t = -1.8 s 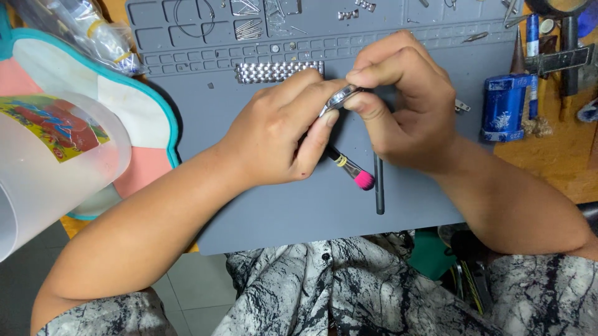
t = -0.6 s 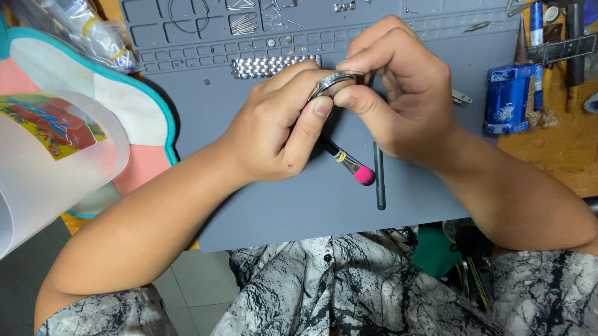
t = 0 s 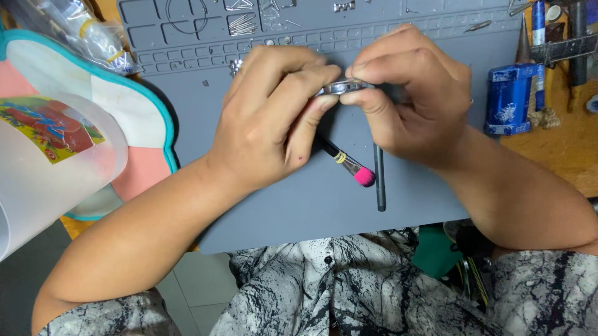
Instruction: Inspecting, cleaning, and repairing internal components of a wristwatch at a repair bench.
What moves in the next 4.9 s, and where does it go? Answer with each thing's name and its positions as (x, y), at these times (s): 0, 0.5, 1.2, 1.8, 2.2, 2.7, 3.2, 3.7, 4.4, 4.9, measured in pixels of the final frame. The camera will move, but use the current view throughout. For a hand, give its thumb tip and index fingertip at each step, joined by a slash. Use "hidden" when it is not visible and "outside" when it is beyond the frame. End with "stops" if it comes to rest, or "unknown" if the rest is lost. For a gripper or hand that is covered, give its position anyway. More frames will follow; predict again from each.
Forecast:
silver wristwatch case: (343, 88) (347, 91) (338, 87) (353, 90) (350, 103) (353, 104) (349, 111) (346, 110) (346, 108) (352, 91)
pink-tipped brush: (344, 160) (344, 160) (344, 160) (344, 160) (344, 160) (344, 160) (332, 172) stops
left hand: (332, 93)/(333, 72) (335, 94)/(342, 56) (324, 99)/(330, 93) (339, 105)/(344, 95) (336, 114)/(340, 103) (335, 115)/(344, 100) (332, 114)/(331, 113) (327, 116)/(328, 112) (328, 115)/(324, 115) (336, 104)/(339, 101)
right hand: (343, 84)/(363, 73) (348, 91)/(364, 80) (349, 95)/(353, 83) (358, 105)/(360, 103) (364, 108)/(360, 103) (361, 109)/(363, 110) (358, 116)/(355, 109) (356, 116)/(355, 107) (356, 111)/(360, 105) (366, 103)/(368, 103)

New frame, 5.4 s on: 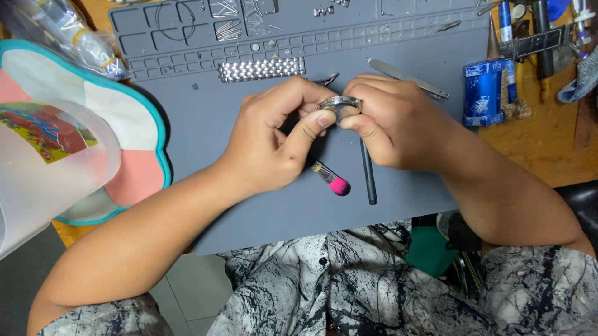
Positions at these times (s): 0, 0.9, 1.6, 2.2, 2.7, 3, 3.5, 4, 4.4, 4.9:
silver wristwatch case: (341, 106) (337, 121) (329, 125) (328, 131) (325, 138) (325, 137) (325, 132) (325, 127) (337, 105) (350, 117)
left hand: (326, 116)/(331, 110) (324, 127)/(320, 126) (315, 129)/(312, 125) (311, 128)/(309, 126) (312, 131)/(316, 107) (314, 133)/(322, 102) (311, 142)/(312, 139) (310, 133)/(303, 133) (325, 111)/(324, 108) (335, 128)/(339, 112)
right hand: (348, 119)/(351, 118) (345, 124)/(344, 114) (335, 119)/(334, 120) (334, 127)/(335, 128) (343, 130)/(335, 131) (343, 126)/(333, 129) (340, 132)/(330, 128) (331, 129)/(336, 129) (347, 121)/(356, 116) (355, 124)/(366, 111)

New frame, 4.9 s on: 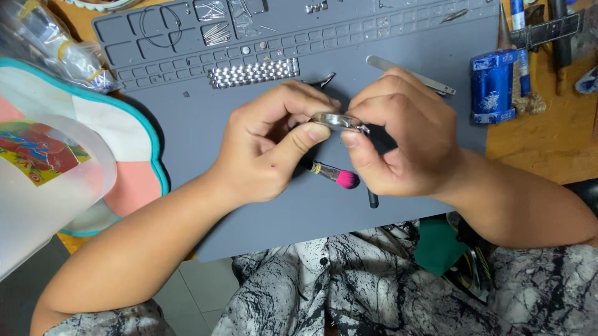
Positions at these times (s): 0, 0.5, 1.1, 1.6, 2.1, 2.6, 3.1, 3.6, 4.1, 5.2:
silver wristwatch case: (339, 122) (335, 129) (336, 115) (331, 103) (333, 101) (313, 95) (324, 98) (330, 93) (328, 90) (327, 108)
yellow rubber band: hidden hidden hidden hidden hidden hidden hidden (404, 49) (346, 88) (343, 101)
left hand: (324, 134)/(328, 118) (316, 126)/(328, 115) (320, 127)/(325, 113) (321, 121)/(321, 113) (323, 120)/(322, 110) (313, 112)/(315, 100) (322, 113)/(328, 105) (327, 108)/(344, 86) (329, 110)/(338, 83) (327, 122)/(327, 112)
right hand: (346, 128)/(356, 116) (348, 129)/(348, 123) (350, 120)/(352, 107) (349, 113)/(342, 97) (345, 114)/(341, 101) (367, 85)/(368, 53) outside (429, 44)/(429, 56) (349, 150)/(347, 120) (344, 169)/(343, 142)

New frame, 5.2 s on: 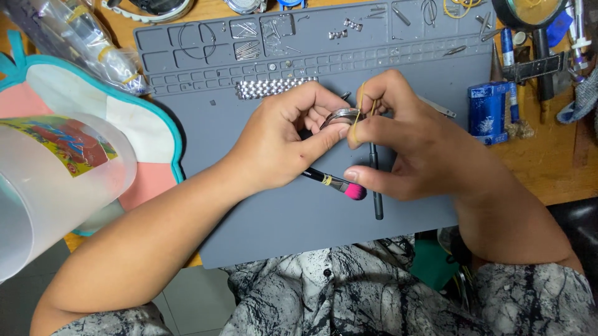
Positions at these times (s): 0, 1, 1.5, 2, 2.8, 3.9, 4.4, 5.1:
silver wristwatch case: (343, 119) (330, 102) (341, 110) (309, 81) (323, 92) (320, 92) (322, 91) (324, 96)
round metal watch case back: hidden hidden (349, 113) (344, 135) stops
white plastic spacer ring: hidden hidden hidden (309, 81) (323, 91) (320, 92) (322, 91) (324, 96)
yellow rubber band: (360, 114) (396, 81) (368, 85) (371, 99) (377, 121) (363, 100) stops
dark grey precision screwdriver: (375, 168) (375, 168) (375, 168) (375, 168) (375, 168) (405, 137) (471, 70) (435, 103)
left hand: (342, 131)/(343, 123) (332, 116)/(327, 90) (339, 120)/(355, 91) (285, 73)/(315, 50) (326, 102)/(326, 72) (320, 95)/(325, 68) (324, 97)/(323, 73) (327, 102)/(330, 78)
right hand: (354, 174)/(356, 150) (358, 118)/(367, 86) (358, 128)/(356, 105) (377, 106)/(385, 107) (384, 105)/(380, 102) (405, 153)/(395, 138) (429, 96)/(413, 82) (389, 113)/(382, 86)

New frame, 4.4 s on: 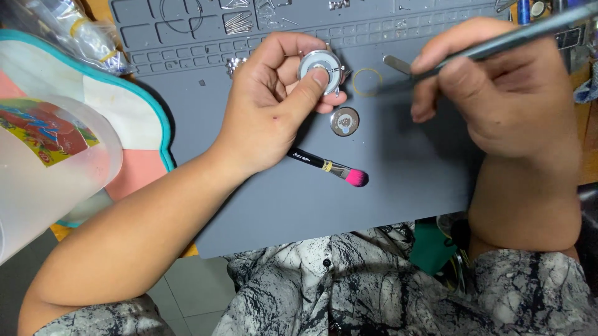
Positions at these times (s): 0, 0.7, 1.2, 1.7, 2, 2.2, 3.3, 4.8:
silver wristwatch case: (320, 72) (323, 78) (331, 76) (344, 96) (354, 142) (353, 142) (313, 45) (316, 50)
white plastic spacer ring: (320, 72) (323, 78) (330, 99) hidden hidden hidden (326, 118) (326, 118)
dark grey precision screwdriver: (495, 45) (451, 84) (431, 45) (474, 51) (350, 67) (338, 67) (417, 110) (410, 100)
left hand: (324, 79)/(322, 51) (326, 84)/(330, 57) (333, 96)/(346, 52) (333, 109)/(352, 79) (338, 148)/(360, 133) (340, 147)/(358, 134) (302, 57)/(310, 20) (316, 67)/(315, 16)
right hand: (442, 77)/(423, 60) (397, 97)/(389, 66) (432, 36)/(397, 45) (439, 45)/(444, 25) (348, 73)/(342, 46) (338, 74)/(330, 51) (407, 114)/(404, 99) (401, 107)/(398, 83)

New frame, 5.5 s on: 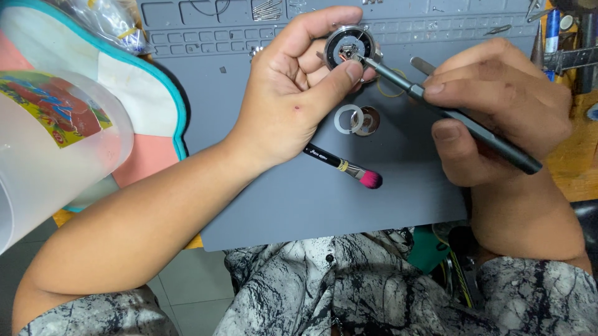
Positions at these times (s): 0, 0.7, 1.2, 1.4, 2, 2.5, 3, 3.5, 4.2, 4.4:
silver wristwatch case: (350, 50) (350, 60) (345, 42) (340, 42) (344, 55) (368, 85) (373, 90) (370, 93) (358, 58) (357, 58)
white plastic spacer ring: (349, 119) (349, 119) (349, 119) (349, 119) (351, 122) (372, 101) (374, 90) (371, 93) (359, 59) (358, 59)
dark grey precision screwdriver: (445, 110) (500, 88) (427, 90) (438, 97) (391, 115) stops
left hand: (357, 73)/(357, 13) (356, 77)/(361, 33) (337, 58)/(349, 8) (326, 52)/(337, 9) (330, 62)/(354, 18) (350, 105)/(382, 52) (361, 105)/(385, 57) (368, 107)/(381, 74) (342, 73)/(358, 31) (341, 72)/(356, 29)
right hand: (431, 118)/(428, 93) (499, 84)/(494, 73) (434, 111)/(413, 89) (443, 114)/(423, 89) (347, 136)/(353, 111) (380, 94)/(382, 82) (386, 85)/(398, 53) (379, 100)/(385, 72) (367, 141)/(356, 116) (367, 142)/(364, 114)

